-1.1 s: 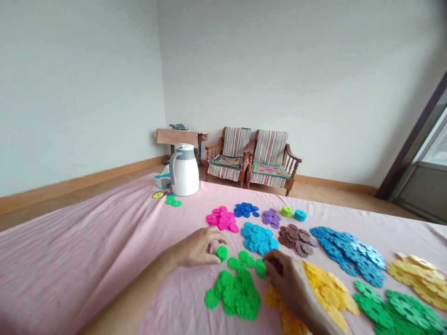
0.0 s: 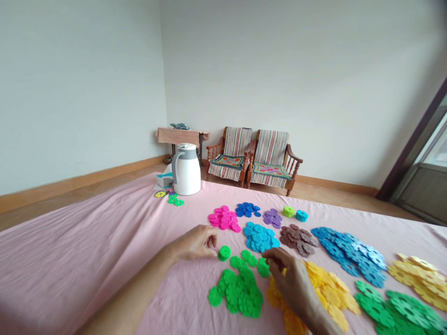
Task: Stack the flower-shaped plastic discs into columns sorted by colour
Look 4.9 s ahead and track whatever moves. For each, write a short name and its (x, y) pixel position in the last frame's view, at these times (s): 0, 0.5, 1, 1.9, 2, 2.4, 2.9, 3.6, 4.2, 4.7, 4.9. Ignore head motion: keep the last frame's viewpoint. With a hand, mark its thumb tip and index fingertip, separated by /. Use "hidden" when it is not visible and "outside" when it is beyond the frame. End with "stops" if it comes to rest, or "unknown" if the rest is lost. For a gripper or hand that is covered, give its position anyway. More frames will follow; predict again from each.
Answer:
green flower disc: (235, 262) (235, 262) (235, 262) (237, 254) (236, 251) (225, 248) hidden hidden hidden hidden hidden
green flower disc: (246, 255) (246, 255) (246, 255) (246, 255) (246, 255) (246, 255) (246, 255) (246, 255) (235, 250) hidden hidden
left hand: (216, 257)/(216, 251) (215, 258)/(222, 261) (218, 259)/(225, 261) (222, 263)/(228, 251) (222, 264)/(228, 251) (220, 261)/(218, 258) (220, 262)/(224, 256) stops
right hand: (269, 259)/(262, 264) (244, 254)/(231, 257) (239, 256)/(230, 265) (241, 253)/(236, 263) (241, 250)/(237, 257) (230, 248)/(229, 250) (235, 243)/(233, 245) (249, 256)/(246, 257) (238, 248)/(238, 251) (235, 243)/(234, 247) (246, 260)/(244, 262)

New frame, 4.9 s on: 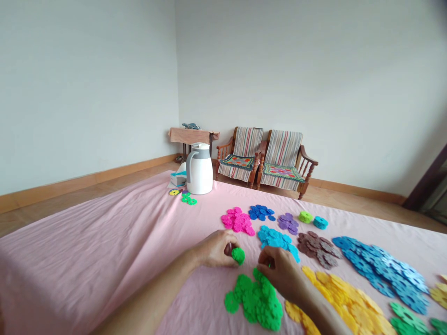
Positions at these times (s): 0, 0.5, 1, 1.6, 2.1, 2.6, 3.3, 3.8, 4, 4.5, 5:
green flower disc: (258, 274) (263, 270) (244, 249) hidden hidden hidden hidden hidden hidden hidden hidden
green flower disc: hidden hidden hidden hidden hidden hidden hidden (268, 267) (269, 265) (244, 248) (240, 249)
left hand: (236, 268)/(240, 259) (237, 270)/(240, 257) (239, 266)/(244, 255) (239, 263)/(243, 255) (239, 259)/(243, 255) (239, 258)/(233, 255) (237, 256)/(235, 255) (234, 255)/(237, 248) (236, 260)/(240, 248) (243, 267)/(246, 252) (243, 269)/(244, 254)
right hand: (262, 265)/(261, 267) (263, 274)/(263, 272) (245, 251)/(250, 251) (248, 251)/(248, 250) (257, 268)/(247, 273) (256, 267)/(248, 272) (259, 263)/(249, 266) (277, 268)/(274, 265) (274, 270)/(271, 265) (247, 248)/(250, 252) (243, 252)/(245, 256)

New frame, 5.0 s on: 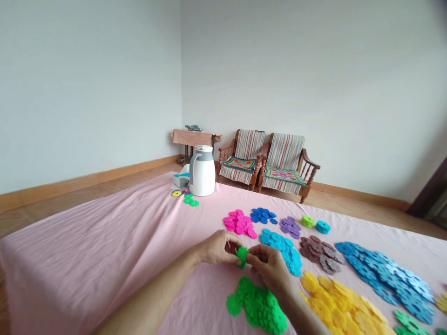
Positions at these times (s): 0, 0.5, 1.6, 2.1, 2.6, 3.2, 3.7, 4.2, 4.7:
green flower disc: hidden (282, 275) (265, 269) hidden hidden hidden hidden hidden hidden
green flower disc: (283, 284) (283, 284) (283, 284) (282, 281) (281, 278) (246, 252) hidden hidden hidden
left hand: (246, 271)/(246, 257) (244, 269)/(246, 256) (245, 268)/(247, 256) (245, 268)/(248, 256) (244, 268)/(247, 256) (246, 270)/(248, 257) (246, 269)/(248, 257) (244, 272)/(248, 256) (225, 249)/(232, 260)
right hand: (246, 255)/(248, 258) (287, 265)/(286, 266) (268, 266)/(268, 270) (258, 254)/(256, 258) (284, 282)/(280, 276) (251, 251)/(255, 253) (254, 250)/(255, 252) (262, 267)/(252, 267) (263, 270)/(254, 272)

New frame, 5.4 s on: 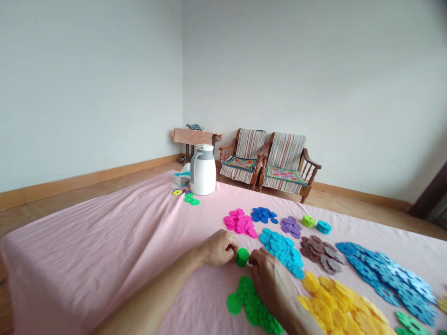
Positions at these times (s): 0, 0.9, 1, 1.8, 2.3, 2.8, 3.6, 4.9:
green flower disc: hidden (254, 288) (254, 288) (244, 252) hidden hidden hidden hidden
green flower disc: hidden hidden hidden hidden hidden (245, 284) (245, 253) hidden
left hand: (227, 254)/(234, 264) (249, 268)/(249, 250) (248, 267)/(249, 252) (245, 265)/(247, 256) (247, 268)/(247, 257) (247, 268)/(248, 256) (244, 266)/(249, 255) (248, 268)/(249, 254)
right hand: (261, 266)/(252, 271) (257, 290)/(250, 283) (258, 292)/(252, 285) (248, 250)/(253, 257) (249, 275)/(254, 287) (251, 295)/(245, 286) (253, 250)/(252, 253) (259, 269)/(249, 272)

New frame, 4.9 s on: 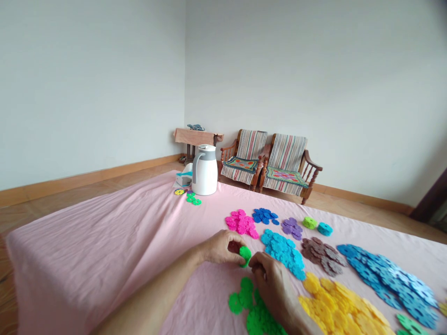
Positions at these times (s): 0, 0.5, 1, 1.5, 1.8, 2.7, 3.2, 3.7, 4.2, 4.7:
stack of green flower discs: (245, 255) (245, 256) (244, 256) (244, 256) (245, 255) (244, 255) (244, 255) (240, 251) (220, 232) (217, 230)
left hand: (249, 268)/(251, 254) (240, 268)/(239, 261) (238, 268)/(237, 261) (246, 267)/(247, 243) (245, 272)/(253, 247) (242, 269)/(252, 250) (244, 273)/(255, 236) (241, 265)/(248, 232) (220, 241)/(226, 216) (217, 238)/(223, 217)
right hand: (261, 270)/(251, 272) (262, 267)/(252, 273) (260, 267)/(251, 272) (264, 269)/(253, 274) (263, 268)/(253, 273) (261, 268)/(249, 262) (265, 266)/(254, 262) (266, 267)/(255, 264) stops

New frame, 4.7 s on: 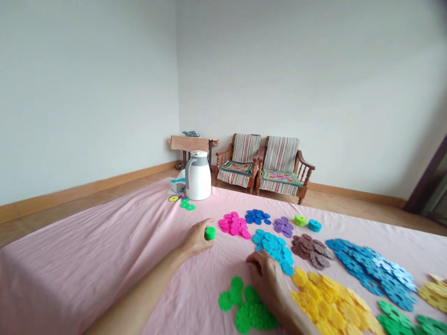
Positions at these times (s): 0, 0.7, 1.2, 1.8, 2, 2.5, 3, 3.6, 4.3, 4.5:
pile of green flower discs: (250, 309) (250, 309) (250, 309) (260, 295) (262, 295) (250, 276) (244, 274) stops
left hand: (211, 241)/(216, 221) (216, 239)/(217, 232) (232, 272)/(232, 258) (257, 290)/(264, 273) (271, 320)/(275, 286) (249, 263)/(255, 253) (202, 230)/(213, 218) (208, 239)/(222, 230) stops
right hand: (255, 265)/(247, 267) (254, 265)/(246, 268) (256, 262)/(248, 261) (272, 244)/(266, 243) (271, 245)/(265, 244) (266, 250)/(260, 249) (265, 251)/(258, 250) (264, 255)/(255, 253) stops

